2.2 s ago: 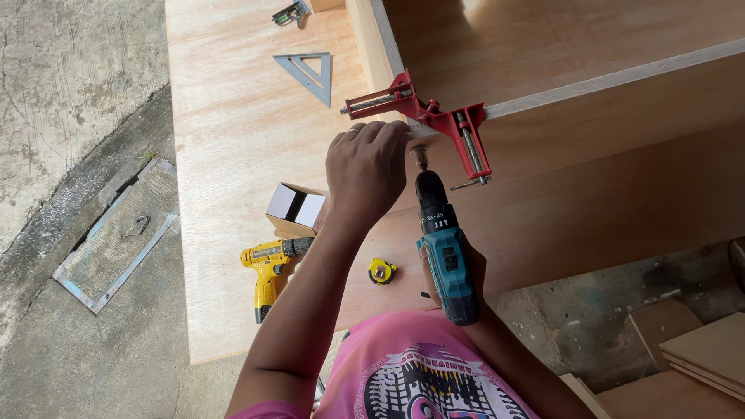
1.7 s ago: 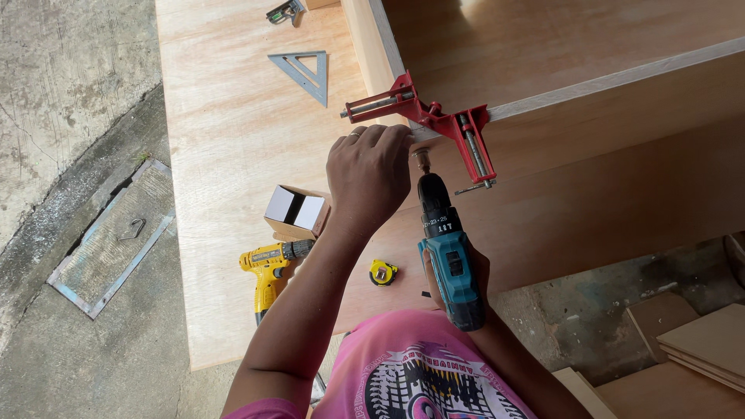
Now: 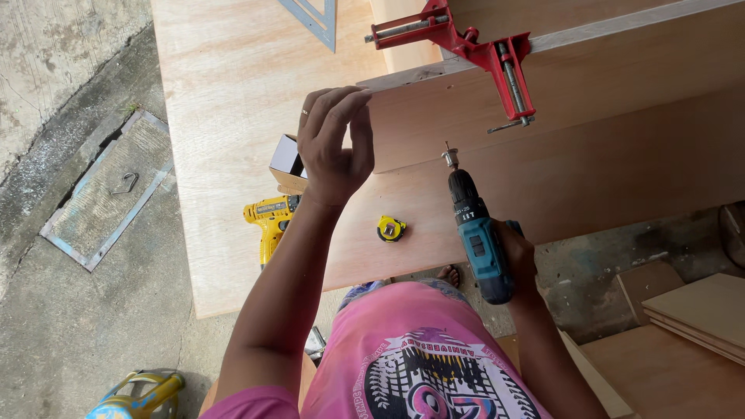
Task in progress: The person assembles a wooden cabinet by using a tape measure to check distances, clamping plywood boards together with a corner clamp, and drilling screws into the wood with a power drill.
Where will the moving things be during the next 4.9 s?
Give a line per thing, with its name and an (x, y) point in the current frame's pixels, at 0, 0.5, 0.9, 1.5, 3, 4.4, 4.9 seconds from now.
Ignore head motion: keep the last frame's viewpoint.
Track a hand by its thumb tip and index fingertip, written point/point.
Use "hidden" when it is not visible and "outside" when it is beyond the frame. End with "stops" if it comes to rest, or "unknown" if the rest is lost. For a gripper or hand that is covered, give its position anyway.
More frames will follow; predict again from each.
teal cordless drill: (478, 241) (453, 211) (440, 196) stops
yellow cordless drill: (271, 216) (271, 216) (271, 216) (271, 216) (316, 235) (500, 242) (490, 233)
small cardboard box with white flaps: (290, 162) (303, 160) (313, 164) (337, 164) (319, 146) stops
black screw: hidden hidden hidden hidden (254, 177) (447, 131) (454, 95)
left hand: (360, 106)/(371, 92) (316, 181)/(313, 172) (338, 189)/(334, 178) (328, 165)/(330, 165) (262, 184)/(267, 175) (453, 138)/(461, 138) (460, 107)/(468, 105)
right hand: (473, 242)/(481, 230) (452, 233)/(474, 209) (423, 217)/(453, 194) (314, 232)/(313, 223) (334, 266)/(331, 225) (467, 247)/(465, 260) (452, 229)/(458, 224)

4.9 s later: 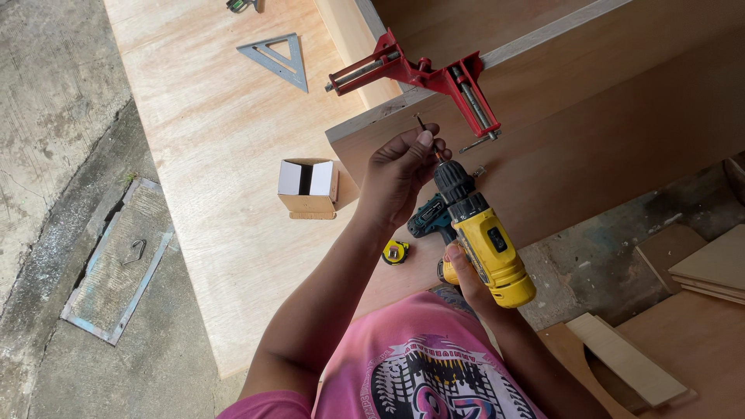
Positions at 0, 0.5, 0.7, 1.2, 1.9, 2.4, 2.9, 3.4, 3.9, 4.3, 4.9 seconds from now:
yellow cordless drill: (487, 244) (487, 239) (483, 239) (483, 236) (482, 229) (481, 229) (478, 224) (474, 219) (474, 214) (472, 212) (467, 210)
left hand: (428, 133)/(437, 128) (425, 126)/(434, 122) (425, 126)/(434, 125) (425, 126)/(433, 131) (357, 9)/(371, 9) (369, 26)/(371, 23) (374, 29)/(373, 22) (375, 32)/(372, 32) (378, 33)/(374, 30) (380, 30)/(376, 28) (379, 33)/(373, 17)
right hand: (449, 247)/(454, 240) (447, 244)/(450, 232) (450, 245)/(454, 234) (445, 240)/(450, 229) (447, 235)/(449, 231) (445, 233)/(450, 234) (443, 227)/(450, 225) (442, 226)/(450, 221) (443, 220)/(449, 216) (439, 218)/(460, 205) (438, 218)/(465, 203)

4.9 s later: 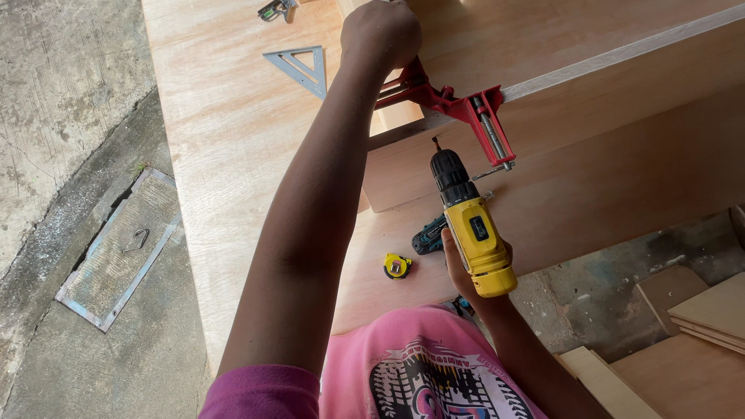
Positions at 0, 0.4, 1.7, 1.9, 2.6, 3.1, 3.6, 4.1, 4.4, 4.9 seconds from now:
yellow cordless drill: (473, 232) (471, 231) (449, 268) (445, 272) (427, 277) (411, 274) (415, 280) (366, 291) (323, 292) (325, 296)
left hand: (402, 55)/(398, 39) (399, 51)/(395, 47) (441, 132)/(416, 124) (436, 131)/(418, 123) (352, 142)/(370, 133) (382, 184)/(349, 160) (396, 155)/(363, 148) (311, 253)/(313, 268) (326, 284)/(312, 282) (349, 274)/(342, 264)
right hand: (443, 237)/(471, 225) (449, 238)/(472, 213) (433, 284)/(451, 277) (428, 286)/(448, 280) (409, 291)/(426, 281) (398, 297)/(412, 280) (405, 303)/(415, 288) (384, 324)/(374, 284) (340, 313)/(330, 278) (385, 270)/(386, 251)

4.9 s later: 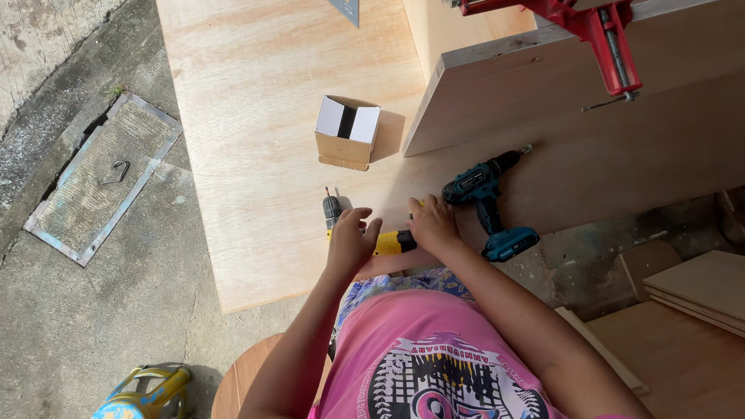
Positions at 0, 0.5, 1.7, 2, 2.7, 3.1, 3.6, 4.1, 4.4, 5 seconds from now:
yellow tape measure: (424, 216) (492, 231) (706, 72) outside outside outside outside outside stops
left hand: (378, 221)/(369, 211) (492, 239)/(483, 221) (430, 91)/(421, 84) (471, 124)/(458, 117) outside outside outside outside outside outside
right hand: (408, 221)/(411, 203) (504, 219)/(488, 217) (699, 63)/(692, 66) outside outside outside outside outside outside outside

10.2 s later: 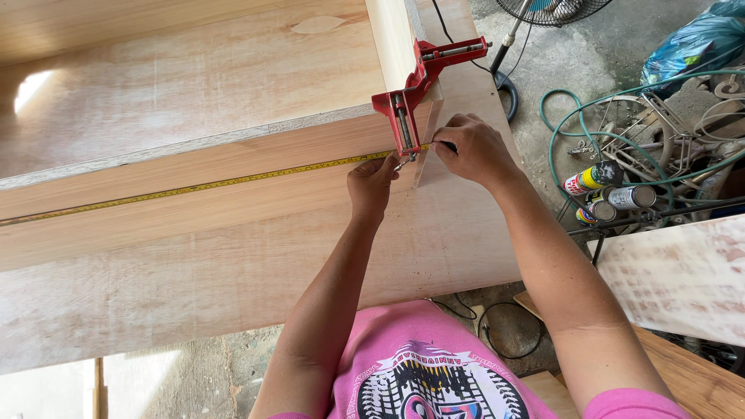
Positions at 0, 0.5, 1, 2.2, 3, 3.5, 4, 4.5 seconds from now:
yellow tape measure: (447, 145) (447, 146) (452, 141) (455, 135) (445, 207) (373, 259) (287, 288) (276, 306)
left hand: (400, 152)/(397, 164) (400, 152)/(397, 165) (399, 152)/(397, 165) (395, 141)/(397, 152) (153, 260)/(172, 243) (109, 302)/(120, 292) (134, 306)/(146, 300) (209, 302)/(236, 293)
right hand: (438, 142)/(434, 141) (436, 143)/(433, 142) (442, 137)/(439, 134) (444, 131)/(441, 128) (440, 199)/(439, 196) (368, 261)/(370, 260) (270, 298)/(272, 285) (257, 310)/(268, 287)

